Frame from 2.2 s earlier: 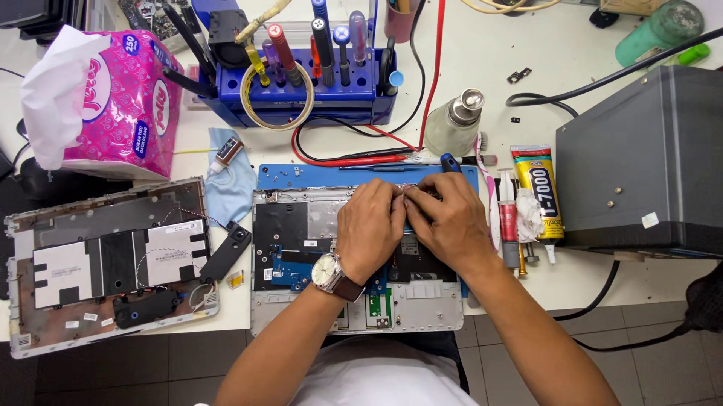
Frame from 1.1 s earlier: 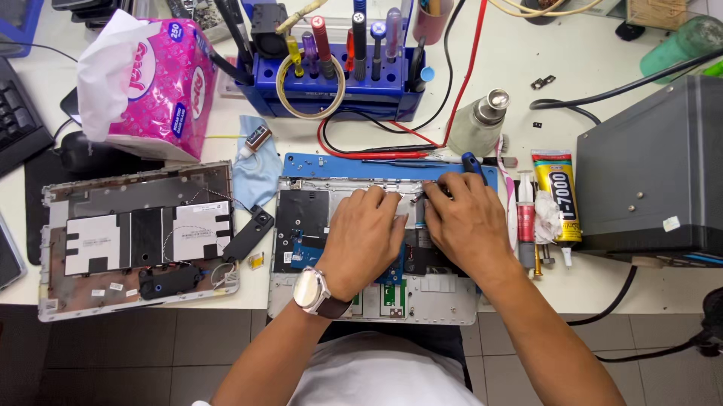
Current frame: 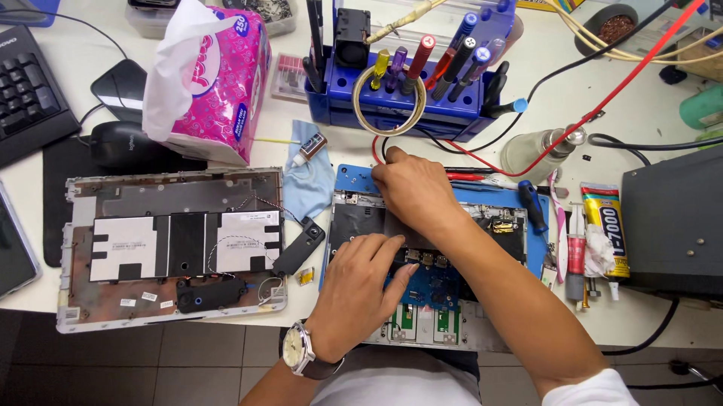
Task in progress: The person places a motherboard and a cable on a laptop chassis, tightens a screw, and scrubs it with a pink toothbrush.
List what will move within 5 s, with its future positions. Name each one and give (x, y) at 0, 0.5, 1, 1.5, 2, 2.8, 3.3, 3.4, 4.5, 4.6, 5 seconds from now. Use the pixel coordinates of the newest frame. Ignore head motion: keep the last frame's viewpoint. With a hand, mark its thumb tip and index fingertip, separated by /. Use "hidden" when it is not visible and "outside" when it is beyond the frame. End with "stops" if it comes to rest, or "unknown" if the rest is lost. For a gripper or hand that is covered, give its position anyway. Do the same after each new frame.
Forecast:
small metal bracket: hidden (398, 204) (424, 239) (458, 244) (467, 239) (482, 248) (501, 239) (501, 219) (487, 208) stops
left hand: (413, 267)/(403, 241) (386, 232)/(387, 237) (414, 243)/(419, 238) (444, 234)/(448, 237) (459, 231)/(464, 233) (474, 243)/(480, 242) (488, 241)/(496, 225) (479, 235)/(483, 213) (473, 230)/(475, 209) (473, 229)/(477, 208) (465, 227)/(482, 210)
right hand: (378, 180)/(386, 185) (402, 204)/(407, 206) (432, 254)/(427, 241) (469, 254)/(468, 238) (476, 238)/(466, 241) (489, 254)/(483, 257) (506, 241)/(501, 237) (510, 222)/(507, 218) (497, 211)/(493, 206) stops

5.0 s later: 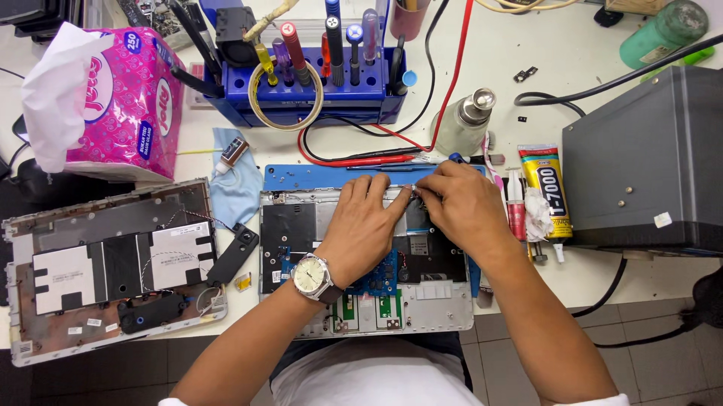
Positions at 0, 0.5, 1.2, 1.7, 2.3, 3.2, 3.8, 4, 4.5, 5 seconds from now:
black and blue screwdriver: (456, 158) (456, 158) (456, 158) (456, 158) (456, 158) (477, 179) (354, 175) (339, 169) (337, 170) (431, 195)
left hand: (391, 212)/(408, 192) (384, 215)/(409, 191) (385, 215)/(410, 191) (387, 210)/(411, 192) (387, 213)/(416, 189) (392, 244)/(406, 214) (332, 258)/(328, 228) (341, 267)/(332, 234) (333, 263)/(322, 230) (345, 236)/(344, 208)
right hand: (423, 190)/(419, 189) (433, 198)/(422, 194) (429, 198)/(421, 193) (434, 195)/(426, 187) (432, 210)/(424, 195) (486, 209)/(517, 138) (342, 191)/(362, 156) (330, 184)/(344, 153) (330, 186)/(343, 155) (427, 197)/(465, 159)

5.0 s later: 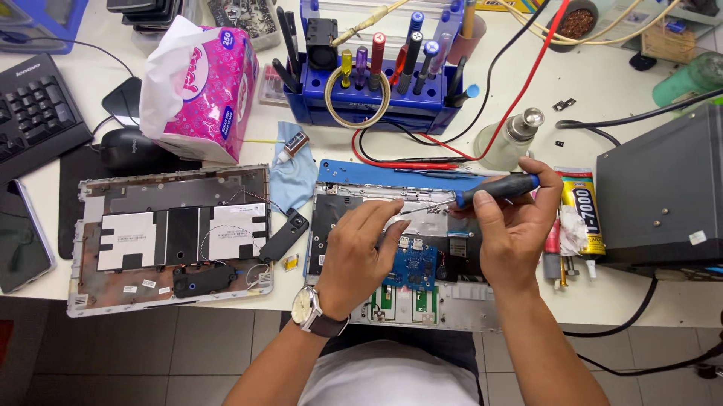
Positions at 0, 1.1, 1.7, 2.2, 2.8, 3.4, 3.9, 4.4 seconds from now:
black and blue screwdriver: (488, 193) (499, 203) (498, 204) (498, 203) (553, 178) (534, 173) (525, 171) (511, 170)
left hand: (404, 223)/(406, 198) (416, 225)/(417, 222) (416, 229)/(415, 223) (416, 229)/(417, 223) (441, 233)/(439, 210) (479, 235)/(462, 197) (477, 233)/(461, 197) (473, 233)/(458, 199)
right hand: (486, 194)/(524, 163) (491, 205)/(536, 174) (488, 209)/(534, 172) (484, 211)/(536, 168) (533, 181)/(604, 146) (511, 183)/(565, 151) (503, 180)/(554, 148) (494, 182)/(527, 147)

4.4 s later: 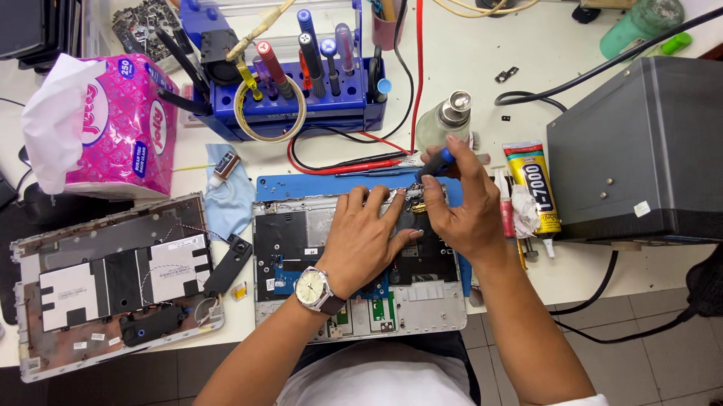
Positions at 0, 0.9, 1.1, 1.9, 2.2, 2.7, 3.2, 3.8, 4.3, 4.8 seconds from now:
black and blue screwdriver: (436, 165) (410, 165) (415, 158) (421, 162) (424, 165) (423, 164) (422, 165) (422, 166) (421, 163) (426, 161)
right hand: (426, 178)/(449, 138) (397, 165)/(398, 139) (408, 161)/(407, 134) (414, 168)/(417, 142) (414, 171)/(422, 138) (412, 172)/(418, 141) (420, 171)/(417, 136) (411, 174)/(416, 143) (413, 173)/(416, 136) (416, 174)/(425, 136)

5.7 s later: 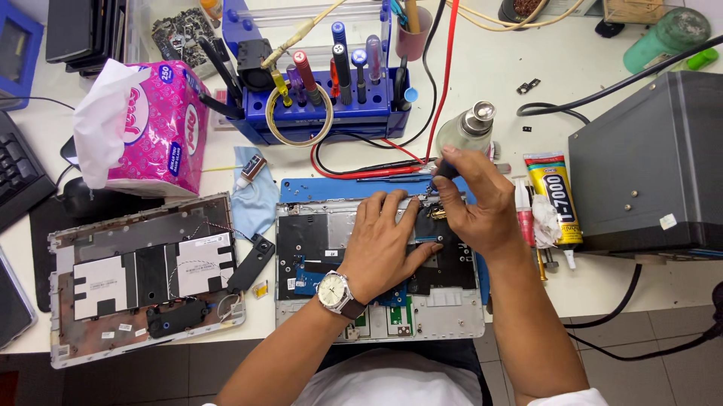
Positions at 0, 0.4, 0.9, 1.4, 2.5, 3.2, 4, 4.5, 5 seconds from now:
black and blue screwdriver: (446, 169) (453, 170) (450, 169) (444, 171) (446, 171) (443, 172) (441, 174) (483, 164) (485, 210)
left hand: (436, 245)/(416, 203) (436, 246)/(416, 203) (436, 246)/(416, 202) (434, 230)/(397, 172) (405, 225)/(407, 195) (405, 230)/(419, 200) (405, 230)/(419, 201) (407, 230)/(418, 196) (403, 255)/(400, 223)
right hand: (438, 178)/(443, 149) (435, 177)/(448, 144) (435, 177)/(445, 143) (433, 181)/(443, 145) (434, 177)/(439, 145) (427, 184)/(437, 145) (428, 186)/(432, 155) (476, 185)/(513, 141) (479, 222)/(490, 193)

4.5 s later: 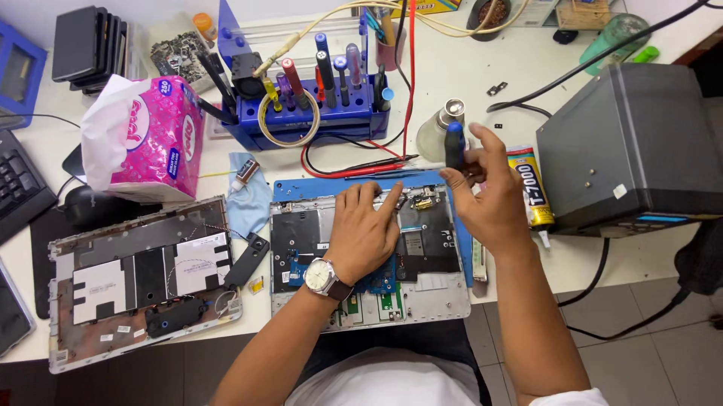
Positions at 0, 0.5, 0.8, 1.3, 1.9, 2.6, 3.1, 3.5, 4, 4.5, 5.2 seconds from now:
blue motherboard: (378, 276) (378, 276) (378, 276) (365, 268) (363, 260) (357, 245) (349, 200) (302, 211) (348, 207) (363, 210) (386, 205)
black and blue screwdriver: (454, 149) (464, 197) stops
pink toothbrush: hidden hidden (481, 187) (481, 187) (481, 187) (481, 187) (481, 187) (481, 187) (481, 187) (481, 187) (472, 168)
left hand: (393, 218)/(400, 187) (389, 241)/(385, 211) (373, 306)/(371, 249) (351, 293)/(348, 241) (345, 282)/(342, 238) (344, 262)/(342, 234) (331, 260)/(320, 246) (327, 255)/(276, 221) (385, 239)/(316, 196) (395, 245)/(331, 201) (411, 232)/(357, 194)
right hand: (449, 169)/(478, 127) (458, 209)/(467, 182) (444, 220)/(454, 190) (386, 297)/(391, 239) (390, 283)/(392, 235) (386, 265)/(383, 208) (364, 251)/(398, 207) (332, 277)/(347, 226) (390, 286)/(379, 250) (464, 223)/(465, 212) (485, 182)/(482, 190)

